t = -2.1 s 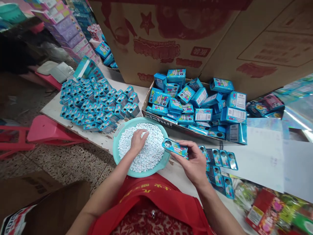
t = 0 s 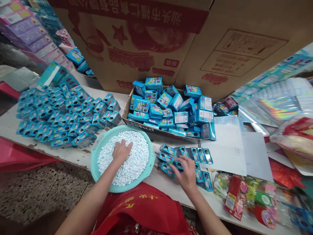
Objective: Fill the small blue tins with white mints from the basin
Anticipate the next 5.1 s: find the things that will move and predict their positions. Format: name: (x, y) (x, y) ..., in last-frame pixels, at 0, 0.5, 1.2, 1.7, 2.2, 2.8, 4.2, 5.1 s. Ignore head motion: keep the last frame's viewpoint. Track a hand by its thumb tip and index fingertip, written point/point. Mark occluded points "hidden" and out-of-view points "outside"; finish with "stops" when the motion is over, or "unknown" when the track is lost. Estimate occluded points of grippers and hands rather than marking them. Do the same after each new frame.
small blue tin: (208, 131) (207, 131) (158, 144) (135, 147) (136, 155) (135, 156) (132, 155) (142, 156)
left hand: (130, 142)/(124, 142) (131, 142)/(129, 144) (122, 141)/(122, 143) (128, 142)/(128, 144) unknown
right hand: (174, 161)/(177, 158) (204, 127)/(212, 126) (160, 140)/(159, 138) (134, 154)/(141, 144) (138, 160)/(137, 151) (130, 159)/(135, 151) (128, 158)/(131, 151) (138, 159)/(143, 151)

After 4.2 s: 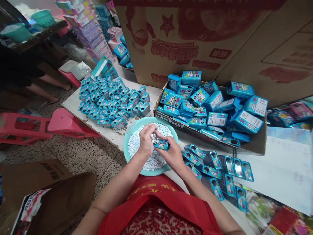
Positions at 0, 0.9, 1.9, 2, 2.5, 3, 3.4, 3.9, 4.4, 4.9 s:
small blue tin: (161, 144) (172, 146) (160, 144) (161, 145) (161, 144) (161, 143) (162, 142) (163, 142) (199, 179) (207, 183)
left hand: (156, 125)/(157, 128) (154, 132)/(151, 132) (151, 125)/(151, 128) (151, 124)/(150, 129) (152, 122)/(151, 128) (155, 122)/(152, 125) (155, 121)/(154, 126) (154, 119)/(152, 124) (155, 132)/(150, 126) (159, 134)/(155, 132)
right hand: (157, 146)/(160, 140) (168, 149)/(173, 142) (158, 146)/(161, 142) (158, 146)/(161, 141) (158, 145)/(161, 141) (158, 144)/(161, 140) (157, 144)/(161, 140) (157, 146)/(164, 139) (198, 184)/(204, 178) (205, 180)/(217, 177)

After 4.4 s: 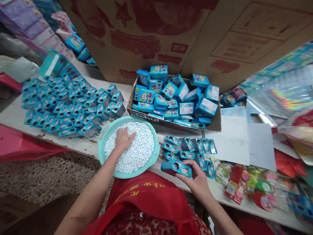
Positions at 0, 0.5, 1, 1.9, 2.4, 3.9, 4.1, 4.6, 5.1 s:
small blue tin: (177, 168) (184, 168) (182, 170) (182, 170) (182, 170) hidden hidden hidden hidden
small blue tin: (198, 125) (198, 125) (187, 126) (166, 127) (155, 136) (137, 139) stops
left hand: (134, 133)/(128, 128) (138, 134)/(134, 133) (134, 132)/(133, 131) (128, 130)/(129, 132) (125, 128)/(127, 132) (125, 121)/(128, 124) (124, 121)/(127, 124) (123, 123)/(128, 125) (123, 124)/(128, 125)
right hand: (176, 172)/(181, 165) (183, 166)/(192, 161) (179, 123)/(180, 120) (170, 131)/(169, 127) (151, 140)/(153, 131) (132, 144)/(137, 134) (132, 144)/(137, 133) (132, 143)/(138, 133) (135, 143)/(141, 133)

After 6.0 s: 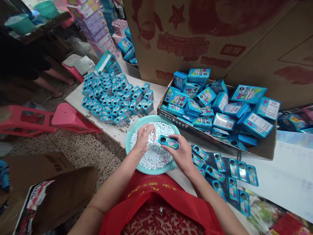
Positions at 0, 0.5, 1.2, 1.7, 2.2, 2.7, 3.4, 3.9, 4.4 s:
small blue tin: (168, 142) (163, 142) (164, 142) (163, 144) (165, 144) (182, 153) (250, 217) stops
left hand: (155, 126)/(154, 129) (156, 122)/(154, 121) (157, 121)/(156, 125) (156, 121)/(157, 128) (155, 120)/(157, 126) (158, 128)/(156, 128) (162, 133)/(155, 131) (163, 135)/(160, 135) unknown
right hand: (163, 144)/(168, 137) (156, 145)/(161, 136) (156, 144)/(162, 136) (157, 145)/(162, 139) (158, 147)/(165, 139) (181, 157)/(189, 148) (251, 214)/(260, 223) (259, 144)/(277, 139) (252, 129)/(260, 123)

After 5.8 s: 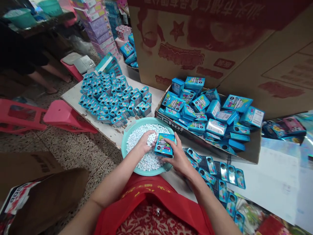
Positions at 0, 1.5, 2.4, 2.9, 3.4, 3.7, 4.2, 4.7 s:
small blue tin: (165, 144) (157, 144) (160, 143) (160, 143) (172, 146) (174, 148) (169, 141) (159, 144)
right hand: (163, 158)/(163, 139) (153, 148)/(159, 143) (154, 147)/(160, 143) (156, 147)/(162, 142) (167, 150)/(173, 143) (172, 152)/(179, 145) (165, 145)/(172, 140) (156, 148)/(161, 143)

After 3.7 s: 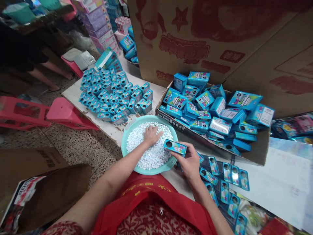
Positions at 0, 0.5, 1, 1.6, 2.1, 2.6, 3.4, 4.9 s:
small blue tin: (175, 148) (170, 140) (159, 143) (161, 141) (161, 140) (162, 139) (171, 148) hidden
left hand: (162, 132)/(158, 130) (156, 133)/(154, 135) (151, 123)/(150, 126) (152, 120)/(149, 121) (155, 119)/(152, 120) (155, 121)/(151, 126) (154, 125)/(152, 129) (156, 135)/(153, 137)
right hand: (172, 152)/(180, 145) (166, 144)/(173, 139) (156, 147)/(161, 141) (156, 145)/(162, 139) (157, 143)/(163, 137) (157, 143)/(163, 138) (167, 151)/(174, 145) (202, 111)/(209, 110)

